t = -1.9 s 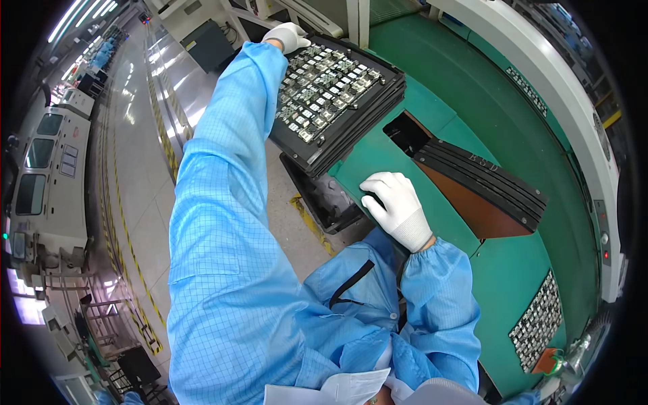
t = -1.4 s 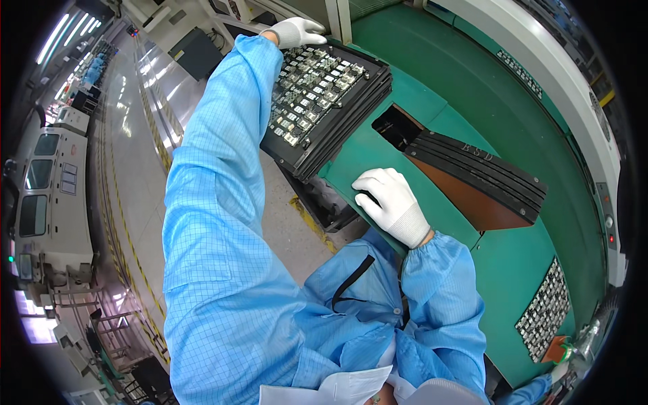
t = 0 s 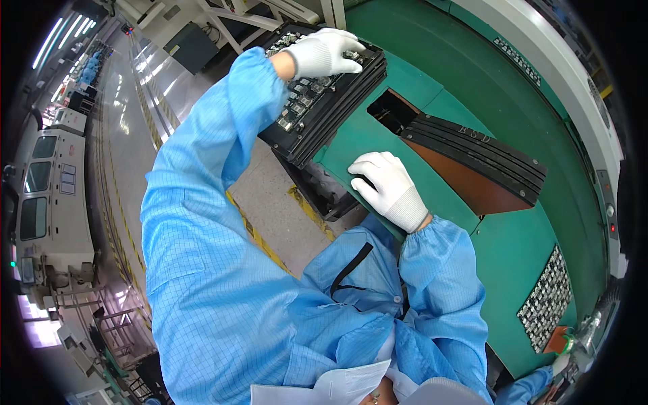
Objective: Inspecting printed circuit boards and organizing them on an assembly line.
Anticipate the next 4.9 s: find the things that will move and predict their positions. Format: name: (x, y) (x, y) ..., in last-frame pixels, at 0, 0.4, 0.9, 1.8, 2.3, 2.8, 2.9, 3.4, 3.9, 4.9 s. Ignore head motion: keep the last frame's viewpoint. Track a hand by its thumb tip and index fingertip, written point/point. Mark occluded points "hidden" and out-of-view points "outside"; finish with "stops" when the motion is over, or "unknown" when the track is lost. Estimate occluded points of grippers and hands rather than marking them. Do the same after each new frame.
black printed circuit board panel: (307, 86) (307, 86) (307, 86) (341, 78) (333, 74) (325, 70) (319, 60) (330, 62) (316, 57) hidden
left hand: (355, 70)/(359, 52) (333, 109)/(323, 86) (305, 68)/(299, 62) (321, 75)/(313, 68) (314, 74)/(310, 69) (312, 67)/(307, 61) (307, 58)/(303, 54) (301, 88)/(299, 81) (279, 119)/(280, 94) (333, 20)/(343, 4)
right hand: (359, 182)/(356, 171) (359, 183)/(358, 172) (360, 181)/(357, 172) (344, 185)/(346, 179) (345, 181)/(346, 175) (346, 181)/(346, 173) (347, 181)/(347, 174) (369, 66)/(342, 82) (337, 81)/(325, 86) (429, 217)/(400, 207)

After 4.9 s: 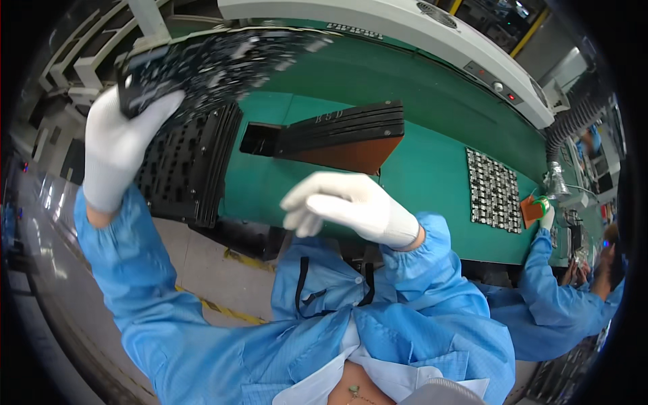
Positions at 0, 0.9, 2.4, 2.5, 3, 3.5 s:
black printed circuit board panel: (215, 73) (315, 77) (266, 138) (256, 144) (235, 161) (115, 169)
left hand: (172, 100)/(174, 83) (305, 57)/(297, 51) (238, 173)/(233, 151) (224, 173)/(217, 155) (203, 189)/(196, 170) (100, 200)/(92, 180)
right hand: (310, 199)/(289, 207) (370, 208)/(347, 215) (402, 158)/(385, 155) (391, 135)/(382, 128) (335, 119)/(336, 123) (291, 106)/(291, 108)

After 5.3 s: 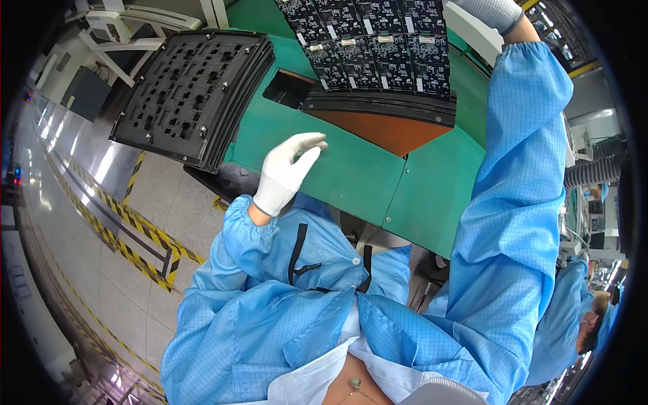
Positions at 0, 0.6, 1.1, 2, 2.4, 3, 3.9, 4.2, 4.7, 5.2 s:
black printed circuit board panel: (373, 40) (367, 41) (368, 43) (348, 124) (447, 87) (454, 169) (448, 186) (450, 166) (420, 170) (417, 173)
black printed circuit board half-panel: hidden hidden hidden hidden hidden hidden hidden (476, 188) (481, 133) (464, 107)
left hand: (315, 151)/(319, 137) (316, 152)/(321, 138) (316, 154)/(321, 139) (324, 177)/(328, 162) (345, 167)/(337, 127) (464, 181)/(463, 163) (476, 201)/(483, 182) (489, 195)/(491, 178) (445, 147)/(454, 145) (429, 146)/(440, 143)
right hand: outside outside outside (399, 181)/(388, 151) (563, 196)/(561, 174) (512, 220)/(527, 198) (510, 211)/(519, 205) (531, 201)/(531, 208) (518, 166)/(515, 162) (488, 145)/(477, 140)

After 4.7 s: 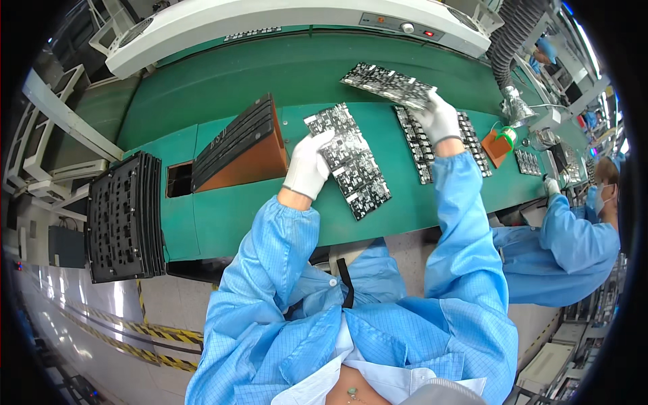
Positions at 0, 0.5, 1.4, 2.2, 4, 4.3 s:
black printed circuit board panel: (349, 160) (346, 160) (319, 93) (296, 70) stops
black printed circuit board half-panel: (389, 85) (364, 69) stops
left hand: (328, 135)/(336, 126) (318, 143)/(329, 131) (315, 138)/(332, 129) (319, 136)/(336, 131) (303, 137)/(322, 134) (303, 137)/(320, 134)
right hand: (429, 90)/(425, 88) (380, 97)/(371, 99) (360, 95)/(352, 97) (331, 128)/(321, 132) (316, 138)/(314, 140) (316, 139)/(313, 139)

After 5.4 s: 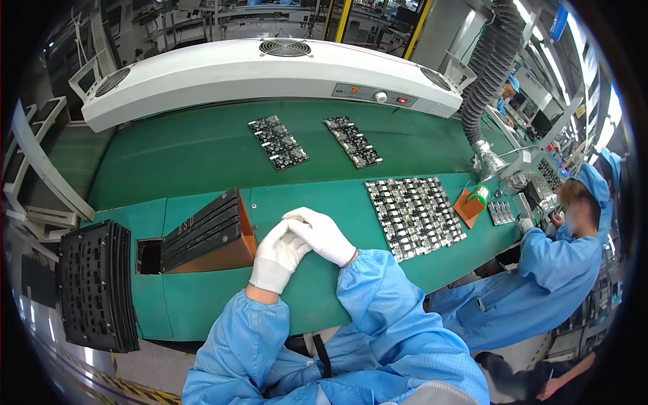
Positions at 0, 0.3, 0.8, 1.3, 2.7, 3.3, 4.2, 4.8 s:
left hand: (280, 222)/(298, 217) (281, 223)/(300, 217) (282, 224)/(297, 218) (281, 224)/(298, 218) (271, 220)/(287, 221) (267, 220)/(281, 221) stops

